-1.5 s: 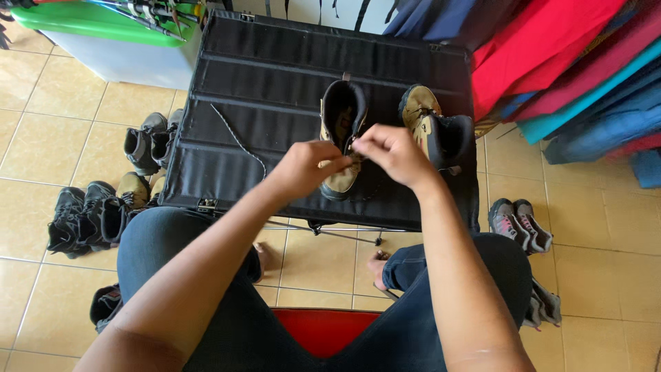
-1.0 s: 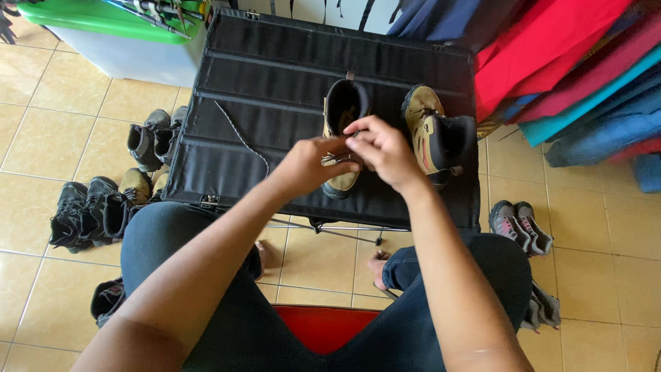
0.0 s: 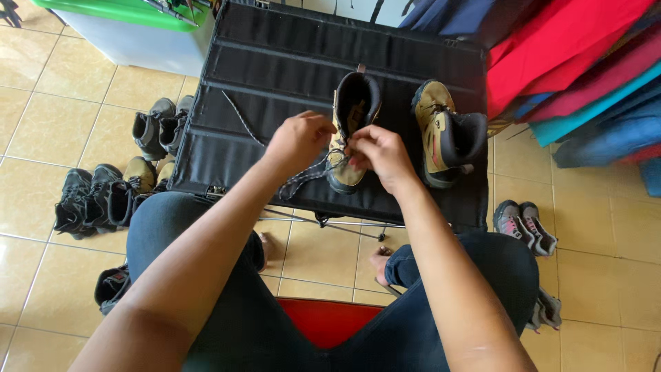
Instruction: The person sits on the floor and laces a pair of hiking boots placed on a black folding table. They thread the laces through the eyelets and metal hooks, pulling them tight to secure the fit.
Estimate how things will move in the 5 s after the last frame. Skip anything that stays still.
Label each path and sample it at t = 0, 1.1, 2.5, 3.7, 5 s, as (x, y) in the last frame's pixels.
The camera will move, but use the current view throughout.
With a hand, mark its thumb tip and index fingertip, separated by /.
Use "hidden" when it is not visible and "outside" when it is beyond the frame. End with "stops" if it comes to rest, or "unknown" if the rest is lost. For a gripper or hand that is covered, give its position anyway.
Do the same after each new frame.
left hand: (331, 135)/(332, 130) (338, 160)/(336, 152) (334, 159)/(329, 154) (338, 148)/(336, 142) (284, 83)/(282, 80)
right hand: (350, 142)/(348, 139) (344, 159)/(352, 162) (344, 159)/(348, 163) (343, 152)/(351, 157) (349, 147)/(348, 149)

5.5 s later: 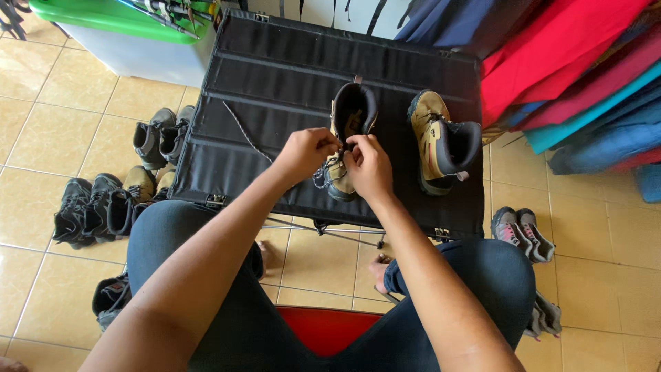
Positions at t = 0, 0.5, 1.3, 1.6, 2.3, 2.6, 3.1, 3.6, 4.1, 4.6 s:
dark speckled shoelace: (320, 174) (321, 175) (327, 167) (329, 166) (345, 169) (347, 171) (356, 158) (357, 158) (358, 153) (366, 145)
left hand: (337, 148)/(336, 145) (339, 128)/(344, 127) (335, 124)/(338, 124) (339, 130)/(342, 130) (362, 144)/(361, 138) (360, 143)/(360, 138) (353, 153)/(353, 149) stops
right hand: (348, 153)/(349, 143) (340, 157)/(342, 144) (356, 137)/(366, 138) (378, 153)/(384, 154) (364, 153)/(365, 133) (365, 149)/(364, 142) (366, 157)/(363, 153) (366, 157)/(364, 155) (358, 146)/(362, 144) (446, 103)/(443, 107)

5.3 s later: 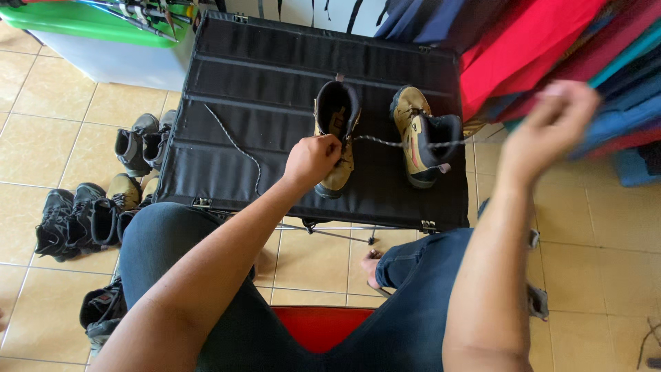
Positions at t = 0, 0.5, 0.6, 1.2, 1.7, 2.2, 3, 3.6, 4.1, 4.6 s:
dark speckled shoelace: (356, 138) (327, 148) (323, 150) (323, 159) (329, 159) (324, 152) (321, 151) (322, 148) (310, 163) (308, 165)
left hand: (337, 148)/(337, 149) (330, 136)/(328, 130) (325, 137)/(323, 133) (313, 150)/(310, 149) (319, 147)/(318, 140) (317, 146)/(317, 140) (319, 143)/(312, 129) (317, 136)/(312, 124) (301, 111)/(301, 111) (309, 141)/(308, 144)
right hand: (565, 90)/(554, 92) (333, 143)/(336, 131) (324, 146)/(328, 138) (351, 135)/(345, 131) (384, 119)/(379, 116) (335, 142)/(329, 134) (329, 150)/(325, 140) (327, 155)/(326, 144) (321, 154)/(326, 145) (344, 139)/(338, 134)

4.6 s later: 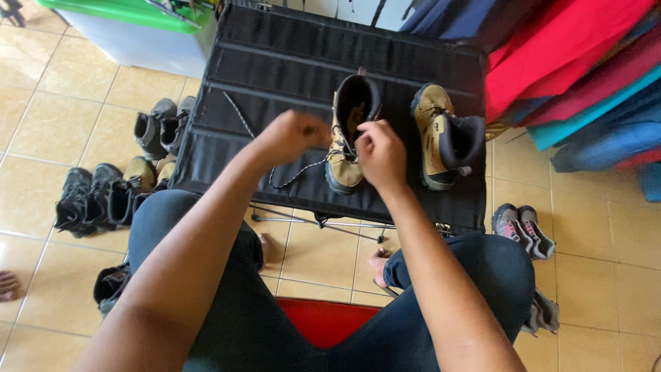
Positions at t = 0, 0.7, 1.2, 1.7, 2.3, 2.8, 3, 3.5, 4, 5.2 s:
dark speckled shoelace: (326, 159) (329, 158) (338, 147) (346, 149) (356, 154) (365, 150) (334, 126) (345, 132) stops
left hand: (329, 134)/(327, 137) (294, 134)/(274, 113) (335, 145)/(334, 156) (347, 129)/(347, 144) (339, 124)/(335, 137) (353, 149)/(361, 143) (373, 158)/(373, 150) (355, 154)/(352, 150) (355, 157)/(359, 148) (357, 158)/(358, 152)
right hand: (365, 134)/(358, 129) (365, 136)/(361, 136) (368, 148)/(369, 144) (340, 163)/(344, 147) (400, 188)/(403, 193) (388, 161)/(384, 163) (366, 174)/(367, 170) (374, 152)/(371, 150) (369, 161)/(370, 159) (367, 158)/(371, 150)

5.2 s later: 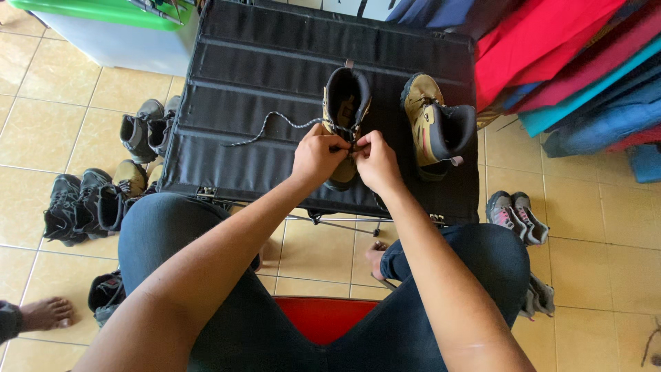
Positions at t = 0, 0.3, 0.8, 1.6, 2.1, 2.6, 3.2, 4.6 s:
dark speckled shoelace: (335, 126) (334, 126) (334, 126) (335, 127) (342, 129) (341, 129) (326, 121) (361, 129)
left hand: (346, 153)/(348, 146) (346, 152)/(348, 146) (346, 152)/(347, 145) (343, 154)/(346, 148) (353, 159)/(353, 148) (348, 164)/(347, 146) (359, 161)/(353, 136) (359, 138)/(358, 128)
right hand: (357, 152)/(361, 144) (354, 155)/(362, 145) (359, 152)/(359, 144) (355, 141)/(355, 139) (365, 136)/(367, 133) (356, 133)/(356, 131) (387, 102)/(382, 101) (429, 89)/(411, 105)

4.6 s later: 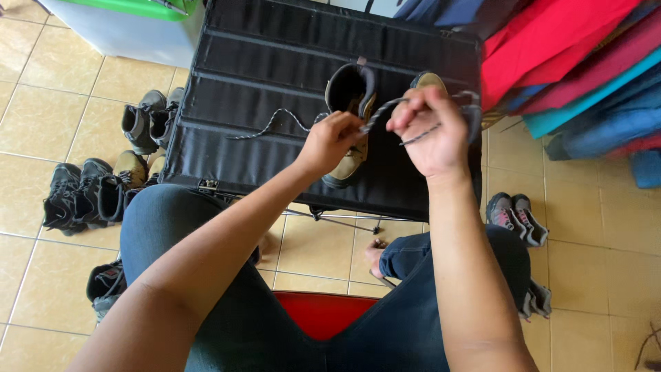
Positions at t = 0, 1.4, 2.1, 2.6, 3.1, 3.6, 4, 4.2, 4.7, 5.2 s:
dark speckled shoelace: (366, 127) (326, 123) (329, 136) (335, 138) (335, 139) (336, 139) stops
left hand: (363, 136)/(363, 126) (320, 86)/(322, 77) (329, 141)/(329, 138) (332, 141)/(330, 140) (332, 144)/(331, 141) (331, 137)/(330, 138) (332, 135)/(331, 134) (334, 138)/(333, 134) (341, 135)/(336, 125) (340, 136)/(339, 124)
right hand: (437, 88)/(418, 103) (348, 150)/(343, 122) (344, 141)/(346, 131) stops

